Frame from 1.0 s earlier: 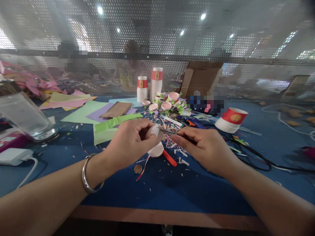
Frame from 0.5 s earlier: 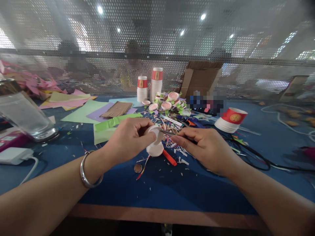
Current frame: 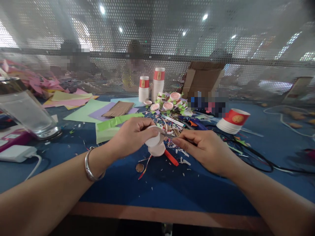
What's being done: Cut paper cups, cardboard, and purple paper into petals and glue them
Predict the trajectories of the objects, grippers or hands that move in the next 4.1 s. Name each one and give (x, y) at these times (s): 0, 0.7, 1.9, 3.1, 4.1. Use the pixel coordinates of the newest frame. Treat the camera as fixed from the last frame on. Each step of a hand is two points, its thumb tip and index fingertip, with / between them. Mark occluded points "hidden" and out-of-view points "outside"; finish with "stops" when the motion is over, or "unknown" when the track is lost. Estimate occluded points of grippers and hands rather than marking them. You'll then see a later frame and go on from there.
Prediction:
left hand: (158, 130)/(153, 139) (156, 131)/(153, 140) (156, 139)/(152, 143) (155, 141)/(149, 143) (154, 138)/(156, 137)

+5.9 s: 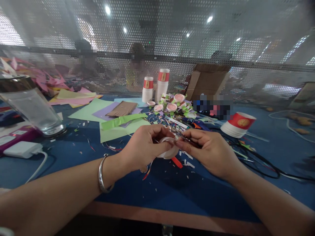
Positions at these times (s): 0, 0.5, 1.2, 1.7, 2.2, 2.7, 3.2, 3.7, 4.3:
white paper cup bottom: (168, 148) (170, 149) (175, 153) (174, 152) (169, 150) (167, 150) (166, 149) (173, 153) (168, 138)
small dark-handled scissors: (184, 138) (187, 132) (192, 132) (189, 134) (187, 136) (186, 139) (185, 142) (191, 139) (188, 136)
left hand: (175, 145)/(173, 141) (180, 146)/(176, 140) (185, 148)/(182, 142) (182, 147)/(176, 138) (181, 146)/(171, 144) (177, 146)/(167, 146) (173, 151)/(170, 150) (190, 152)/(178, 150) (174, 132)/(162, 134)
right hand: (172, 143)/(175, 147) (178, 144)/(183, 146) (184, 145)/(183, 149) (179, 145)/(183, 148) (177, 145)/(176, 147) (175, 150)/(177, 150) (172, 153)/(177, 154) (182, 150)/(187, 154) (181, 135)/(184, 146)

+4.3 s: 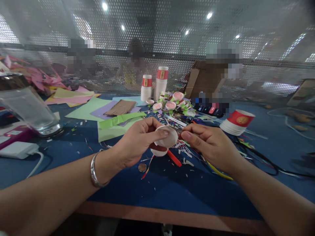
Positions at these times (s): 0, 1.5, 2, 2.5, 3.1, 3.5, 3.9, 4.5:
white paper cup bottom: (166, 137) (172, 140) (170, 139) (157, 130) (167, 141) (167, 141) (168, 141) (170, 144)
small dark-handled scissors: (187, 134) (188, 135) (188, 128) (184, 133) (185, 134) (182, 136) (184, 136) (186, 136)
left hand: (172, 131)/(161, 132) (181, 138)/(164, 136) (176, 135)/(161, 134) (164, 131)/(157, 129) (177, 133)/(166, 135) (177, 136)/(167, 137) (179, 138)/(169, 137) (181, 139)/(167, 138)
right hand: (179, 133)/(182, 145) (183, 141)/(187, 147) (185, 130)/(192, 143) (179, 136)/(185, 144) (179, 137)/(184, 145) (178, 139)/(185, 148) (180, 139)/(187, 149) (182, 139)/(190, 151)

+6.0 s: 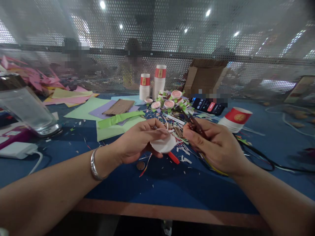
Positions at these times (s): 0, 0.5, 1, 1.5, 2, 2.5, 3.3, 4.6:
white paper cup bottom: (163, 142) (160, 132) (160, 131) (162, 135) (170, 138) (158, 121) (146, 120) (139, 145)
small dark-handled scissors: (194, 123) (181, 136) (180, 135) (181, 135) (187, 132) (189, 127) (176, 144) (182, 157)
left hand: (173, 134)/(164, 134) (164, 134)/(158, 126) (171, 131)/(158, 124) (174, 136)/(168, 126) (181, 148)/(178, 132) (165, 120)/(165, 113) (146, 114)/(151, 112) (133, 105)/(136, 105)
right hand: (181, 131)/(188, 141) (172, 140)/(173, 139) (171, 137)/(172, 140) (170, 137)/(170, 141) (177, 138)/(178, 143) (182, 131)/(185, 140) (175, 147)/(174, 141) (182, 141)/(180, 142)

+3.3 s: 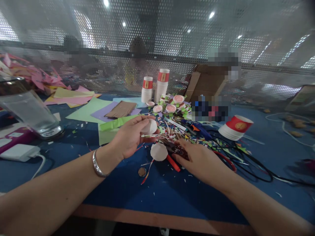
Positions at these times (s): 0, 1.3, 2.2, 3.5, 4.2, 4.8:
white paper cup bottom: (149, 127) (140, 149) stops
small dark-handled scissors: (177, 150) (183, 164) stops
large brown cardboard piece: (121, 109) (121, 109) (120, 106) (122, 101) (173, 117) (181, 169)
small brown cardboard piece: hidden hidden hidden hidden (150, 141) (134, 172)
bright green paper strip: (120, 122) (120, 122) (124, 118) (130, 121) (128, 112) (128, 112)
left hand: (150, 120)/(154, 119) (136, 111)/(139, 110) (135, 128)/(135, 120) (118, 108)/(115, 107) (148, 132)/(151, 133) (161, 147)/(143, 148)
right hand: (176, 153)/(175, 147) (184, 149)/(181, 149) (191, 135)/(190, 139) (189, 135)/(189, 141) (196, 125)/(196, 119) (185, 143)/(189, 155)

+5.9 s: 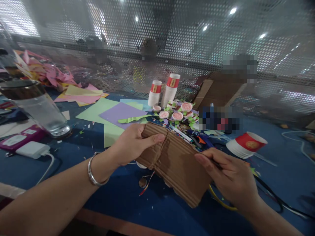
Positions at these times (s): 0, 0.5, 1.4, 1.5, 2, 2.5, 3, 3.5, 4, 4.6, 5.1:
large brown cardboard piece: (182, 169) (187, 155) (150, 133) stops
small brown cardboard piece: (152, 146) (129, 115) (128, 105) (134, 108) (158, 126) (164, 130) (165, 130) (158, 123) (166, 135) (170, 141) (172, 144)
yellow and red handled scissors: (218, 195) (218, 195) (218, 195) (218, 195) (213, 187) (210, 180) (206, 171) (200, 162) (185, 165) (190, 170) (191, 171)
left hand: (167, 137)/(162, 140) (129, 104)/(127, 105) (131, 106)/(130, 105) (135, 108)/(135, 110) (159, 132)/(158, 129) (161, 134)/(162, 133) (162, 133)/(160, 134) (156, 123)/(153, 126) (166, 133)/(164, 135) (172, 142)/(166, 147) (173, 145)/(168, 149)
right hand: (195, 154)/(199, 168) (203, 146)/(202, 157) (172, 132)/(173, 131) (182, 139)/(184, 140) (212, 179)/(208, 171) (205, 180)/(205, 168) (200, 163)/(200, 168) (215, 158)/(191, 152) (178, 162)/(175, 151) (177, 164)/(182, 168) (178, 163)/(185, 170)

